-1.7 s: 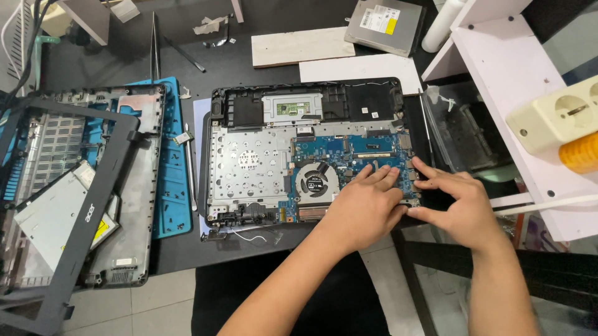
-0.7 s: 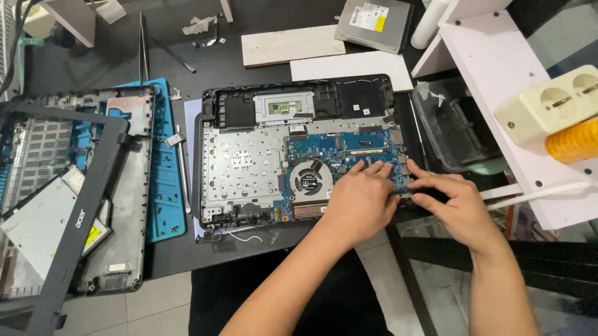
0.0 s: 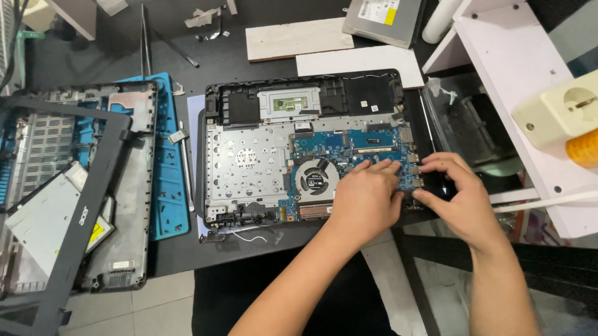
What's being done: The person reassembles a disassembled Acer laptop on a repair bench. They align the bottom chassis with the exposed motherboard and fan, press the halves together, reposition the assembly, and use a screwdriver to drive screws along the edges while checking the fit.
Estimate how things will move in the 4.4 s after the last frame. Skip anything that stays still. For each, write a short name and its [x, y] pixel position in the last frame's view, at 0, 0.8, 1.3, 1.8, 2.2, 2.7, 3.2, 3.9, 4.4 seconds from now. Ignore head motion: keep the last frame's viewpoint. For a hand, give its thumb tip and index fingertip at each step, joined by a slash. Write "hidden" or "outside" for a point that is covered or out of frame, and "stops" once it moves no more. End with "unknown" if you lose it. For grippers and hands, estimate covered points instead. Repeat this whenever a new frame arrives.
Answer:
laptop chassis with blue motherboard and fan: [309, 150] [313, 154] [303, 154] [292, 151] [293, 150] [298, 147] [306, 147] [296, 149] [294, 152]
left hand: [397, 194]/[392, 186] [334, 276]/[338, 249] [199, 242]/[194, 215] [200, 241]/[201, 216] [203, 230]/[204, 214] [209, 206]/[210, 189] [216, 203]/[204, 182] [202, 232]/[197, 211] [204, 238]/[196, 207]
right hand: [416, 194]/[424, 172] [419, 217]/[424, 197] [224, 250]/[222, 216] [217, 237]/[211, 210] [217, 225]/[213, 207] [216, 206]/[217, 193] [222, 201]/[225, 189] [227, 234]/[219, 204] [224, 254]/[213, 203]

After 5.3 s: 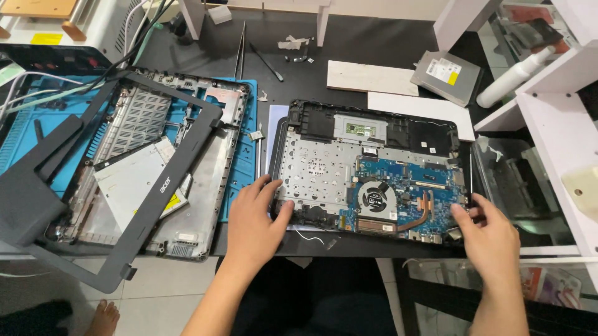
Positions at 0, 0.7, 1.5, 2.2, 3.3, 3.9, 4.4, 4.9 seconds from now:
laptop chassis with blue motherboard and fan: [372, 170] [375, 173] [380, 193] [417, 212] [390, 218] [374, 199] [372, 173] [362, 163]
left hand: [289, 206]/[279, 185] [297, 205]/[284, 189] [318, 285]/[315, 275] [370, 275]/[366, 243] [234, 238]/[294, 218] [279, 267]/[262, 219] [277, 190]/[268, 151] [277, 165]/[273, 135]
right hand: [452, 208]/[478, 194] [459, 183]/[458, 180] [460, 227]/[454, 206] [467, 284]/[470, 251] [499, 237]/[463, 222] [548, 299]/[500, 213] [509, 197]/[484, 186] [472, 189]/[447, 181]

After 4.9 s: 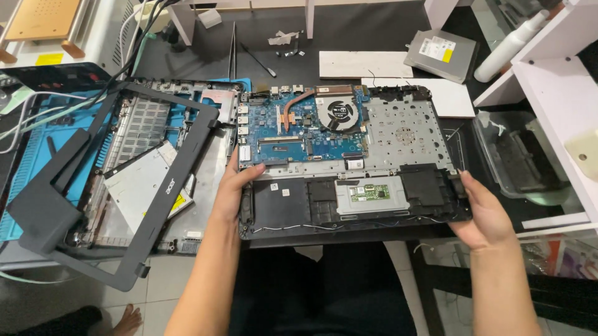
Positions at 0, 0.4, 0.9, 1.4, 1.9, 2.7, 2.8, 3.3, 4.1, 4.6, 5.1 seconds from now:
laptop chassis with blue motherboard and fan: [348, 157] [349, 154] [343, 145] [358, 151] [359, 151] stops
left hand: [261, 168]/[257, 138] [260, 165]/[256, 137] [257, 154]/[253, 128] [286, 152]/[283, 135] [281, 164]/[266, 140] [323, 224]/[326, 210] [330, 233]/[334, 222] [335, 237]/[336, 221] [333, 234]/[338, 222] [338, 231]/[341, 219] [341, 228]/[340, 219]
right hand: [465, 173]/[440, 167] [463, 168]/[445, 159] [462, 164]/[448, 154] [444, 183]/[441, 167] [435, 180]/[452, 166] [368, 236]/[364, 225] [362, 237]/[358, 225] [360, 237]/[358, 225] [361, 241]/[359, 228] [356, 236]/[359, 225] [356, 235]/[358, 225]

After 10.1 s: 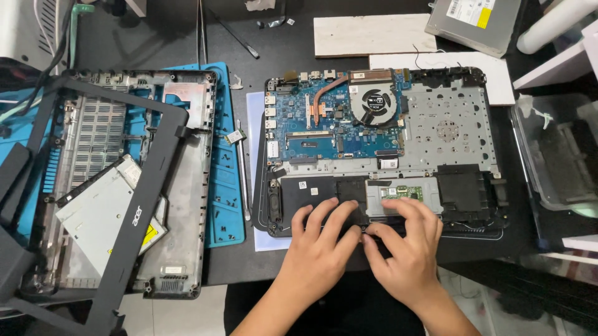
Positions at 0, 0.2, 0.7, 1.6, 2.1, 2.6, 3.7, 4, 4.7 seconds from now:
small wireless card with white label: [235, 136] [235, 136] [235, 136] [235, 136] [235, 136] [235, 136] [235, 136] [235, 136] [224, 122]
left hand: [349, 242]/[355, 227] [349, 241]/[356, 225] [351, 242]/[355, 234] [352, 247]/[348, 236] [335, 324]/[336, 318] [256, 309]/[252, 290] [282, 237]/[245, 206] [283, 233]/[243, 196] [228, 127]/[215, 105]
right hand: [366, 237]/[371, 231] [370, 236]/[374, 229] [369, 240]/[372, 230] [373, 244]/[367, 233] [369, 242]/[365, 231] [368, 304]/[365, 295] unknown

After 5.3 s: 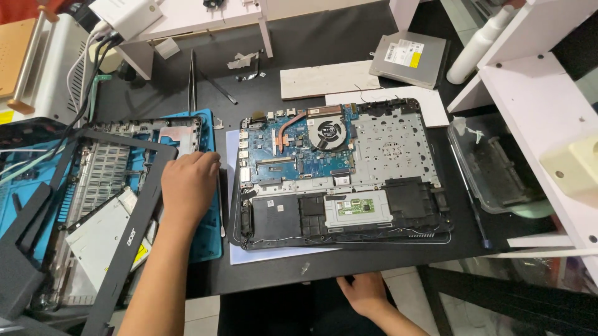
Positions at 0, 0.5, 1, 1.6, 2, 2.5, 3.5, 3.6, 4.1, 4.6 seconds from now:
small wireless card with white label: [300, 207] [385, 247] [382, 226] [376, 107] [371, 109] [371, 109] [370, 110] [370, 110] [370, 113] [365, 113]
left hand: [218, 165]/[217, 158] [378, 241]/[377, 211] [375, 228]/[370, 195] [387, 256]/[381, 220] stops
right hand: [337, 276]/[344, 271] [383, 265]/[394, 242] [394, 231]/[391, 217] [382, 113]/[383, 101] [376, 115]/[377, 104] [377, 117]/[377, 105] [376, 117]/[377, 106] [376, 117]/[377, 106] [375, 120]/[376, 109] [370, 118]/[370, 107]

